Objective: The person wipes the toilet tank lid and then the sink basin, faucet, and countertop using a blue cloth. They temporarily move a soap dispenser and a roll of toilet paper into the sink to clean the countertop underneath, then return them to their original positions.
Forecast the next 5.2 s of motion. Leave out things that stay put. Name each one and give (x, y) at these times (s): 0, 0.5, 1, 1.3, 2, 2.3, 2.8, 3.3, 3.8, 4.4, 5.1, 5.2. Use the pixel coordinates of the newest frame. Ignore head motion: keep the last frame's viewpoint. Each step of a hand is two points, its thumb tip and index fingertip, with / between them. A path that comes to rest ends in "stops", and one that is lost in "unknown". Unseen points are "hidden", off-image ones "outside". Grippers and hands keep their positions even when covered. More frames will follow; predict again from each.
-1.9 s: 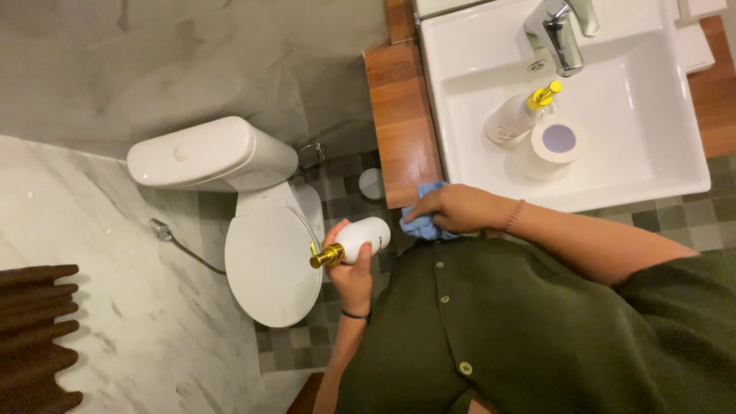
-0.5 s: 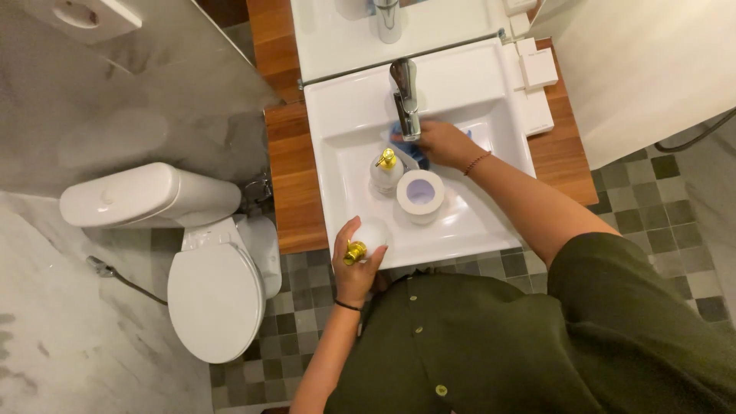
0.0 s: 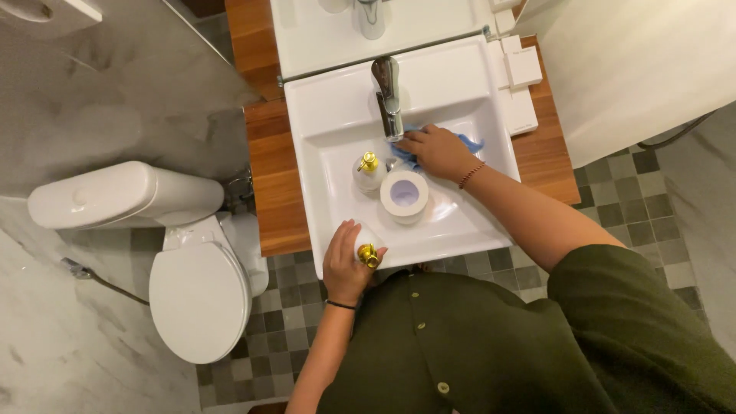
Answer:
blue cloth: (435, 145) (457, 185) (442, 246) (459, 300) (459, 300) (459, 300) (459, 300) (459, 300) (459, 300) (459, 300) (439, 79) (433, 87)
white soap dispenser with gold pump: (366, 246) (357, 239) (348, 231) stops
toilet paper roll: (404, 195) (404, 195) (404, 195) (407, 188) (421, 238) (437, 273) (432, 252) (445, 238) (427, 223) (410, 217) (422, 218) (414, 214)
left hand: (386, 248)/(358, 228) (380, 238)/(349, 218) (373, 232)/(332, 210) (375, 240)/(310, 216) (427, 252)/(400, 208) (434, 281)/(436, 236) (424, 259)/(422, 219) (430, 238)/(425, 206) (387, 215)/(406, 200) (432, 242)/(384, 203) (417, 239)/(397, 202) (415, 236)/(387, 199)
right hand: (418, 153)/(399, 144) (466, 162)/(456, 143) (466, 221)/(455, 215) (413, 184)/(423, 148) (435, 240)/(429, 211) (455, 245)/(434, 224) (467, 247)/(480, 235) (454, 278)/(464, 264) (456, 294)/(454, 280) (434, 264)/(435, 187) (435, 91)/(431, 58) (409, 111)/(407, 83)

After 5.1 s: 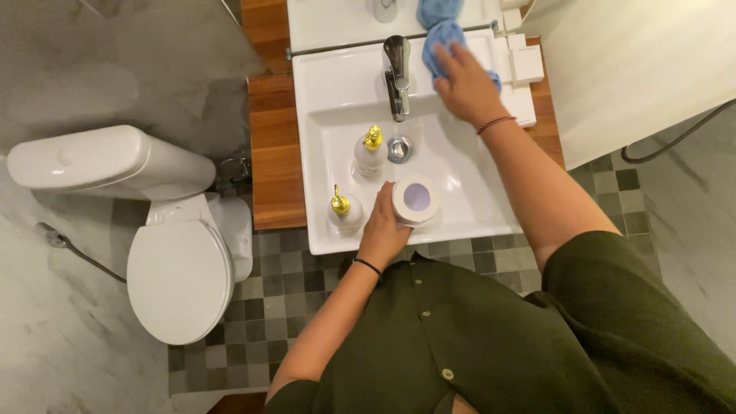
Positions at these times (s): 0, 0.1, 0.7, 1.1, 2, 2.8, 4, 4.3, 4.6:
blue cloth: (449, 51) (443, 57) (495, 50) (468, 151) (434, 235) (243, 178) (180, 99) (153, 138) (135, 196)
white soap dispenser with gold pump: (344, 212) (344, 212) (344, 212) (344, 212) (326, 212) (220, 232) (213, 220) (190, 198) (198, 190)
toilet paper roll: (415, 201) (408, 196) (399, 193) stops
left hand: (409, 222)/(393, 184) (408, 219)/(383, 180) (417, 227)/(389, 184) (401, 248)/(383, 230) (344, 205)/(328, 193) (222, 232)/(216, 216) (210, 221)/(209, 205) (173, 199)/(176, 185) (180, 195)/(183, 179)
right hand: (437, 78)/(437, 45) (411, 97)/(411, 68) (482, 68)/(476, 59) (467, 168)/(459, 150) (481, 216)/(458, 205) (334, 181)/(325, 166) (248, 149)/(248, 127) (269, 182)/(251, 170) (250, 187)/(262, 174)

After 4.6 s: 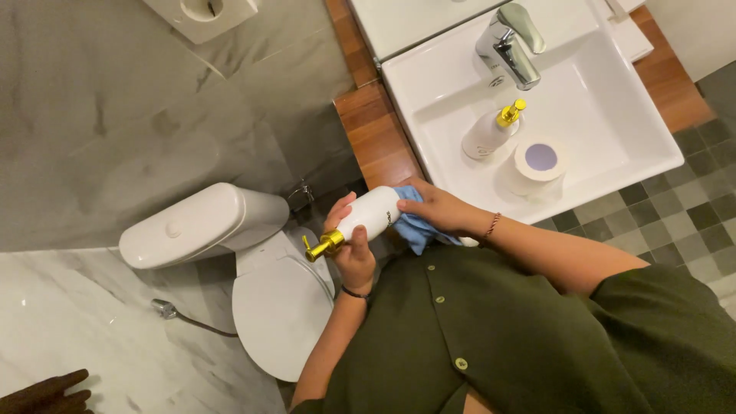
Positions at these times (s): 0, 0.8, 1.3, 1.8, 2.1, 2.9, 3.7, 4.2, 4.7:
blue cloth: (419, 223) (406, 69) (418, 93) (408, 103) (435, 135) (451, 125) (441, 132) (436, 171) (426, 192)
white soap dispenser with gold pump: (365, 216) (380, 216) (379, 211) (379, 207) (380, 206) (380, 206) (381, 204) (380, 189) (410, 198)
left hand: (358, 225)/(349, 209) (385, 220)/(378, 207) (391, 212)/(375, 197) (392, 204)/(375, 189) (394, 202)/(378, 187) (394, 203)/(376, 189) (394, 201)/(377, 188) (353, 186)/(359, 174) (404, 222)/(399, 195)
right hand: (393, 202)/(392, 186) (397, 92)/(396, 72) (400, 112)/(396, 91) (411, 122)/(400, 108) (427, 157)/(421, 132) (449, 147)/(449, 124) (443, 163)/(427, 136) (443, 204)/(427, 167) (439, 158)/(412, 169)

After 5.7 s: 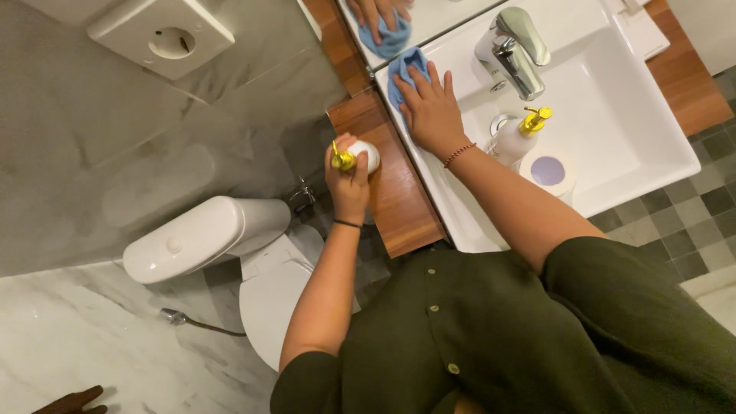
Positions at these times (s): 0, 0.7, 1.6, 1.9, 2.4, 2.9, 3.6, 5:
blue cloth: (408, 72) (401, 95) (412, 158) (451, 223) (463, 199) (451, 181) (462, 219) (527, 187)
white soap dispenser with gold pump: (358, 158) (361, 108) (350, 101) stops
toilet paper roll: (546, 175) (546, 175) (546, 175) (546, 175) (546, 175) (546, 175) (540, 167) (498, 213)
left hand: (359, 153)/(355, 141) (374, 97)/(350, 80) (361, 119)/(324, 101) (355, 215)/(344, 199) (369, 239)/(363, 226) (403, 235)/(400, 220) (559, 185)/(551, 135) (515, 228)/(506, 187)
right hand: (401, 104)/(396, 78) (402, 117)/(388, 99) (412, 184)/(397, 170) (459, 226)/(439, 210) (481, 226)/(453, 201) (472, 207)/(443, 184) (518, 234)/(512, 224) (525, 207)/(503, 193)

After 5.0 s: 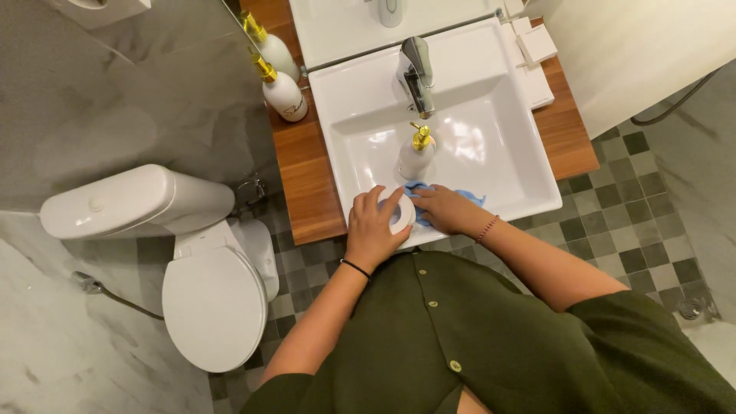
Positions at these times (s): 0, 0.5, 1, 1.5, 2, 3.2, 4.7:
blue cloth: (430, 198) (462, 173) (470, 136) (462, 159) (475, 143) (478, 90) (469, 180)
toilet paper roll: (394, 214) (393, 208) (392, 204) (391, 204) (384, 204) (385, 199) (385, 198)
left hand: (406, 229)/(401, 190) (409, 222)/(401, 185) (408, 218)/(398, 183) (406, 217)/(398, 184) (402, 220)/(390, 181) (399, 214)/(382, 173) (394, 219)/(386, 178)
right hand: (425, 216)/(410, 201) (473, 190)/(454, 174) (485, 154)/(463, 132) (469, 176)/(442, 162) (441, 148)/(428, 137) (480, 103)/(478, 74) (463, 207)/(458, 182)

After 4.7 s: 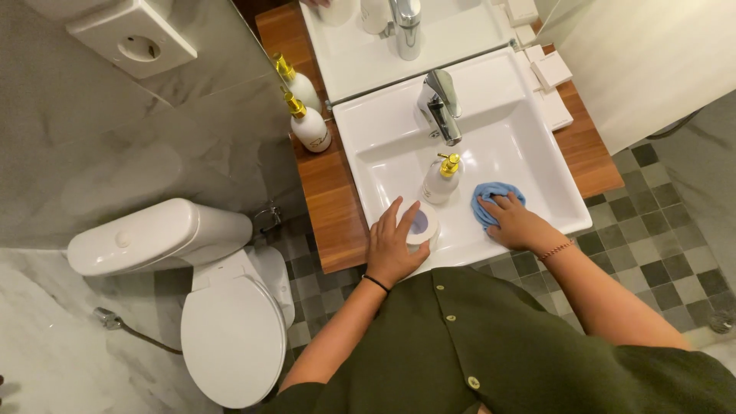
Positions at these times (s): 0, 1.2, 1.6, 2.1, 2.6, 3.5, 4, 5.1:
blue cloth: (495, 201) (485, 211) (489, 173) (479, 182) (476, 144) (498, 190) (485, 189) (480, 84)
right hand: (491, 229)/(483, 203) (495, 226)/(479, 214) (502, 182)/(487, 165) (487, 203)/(471, 188) (479, 160)/(462, 147) (501, 208)/(486, 193) (494, 188)/(475, 180) (461, 106)/(455, 82)

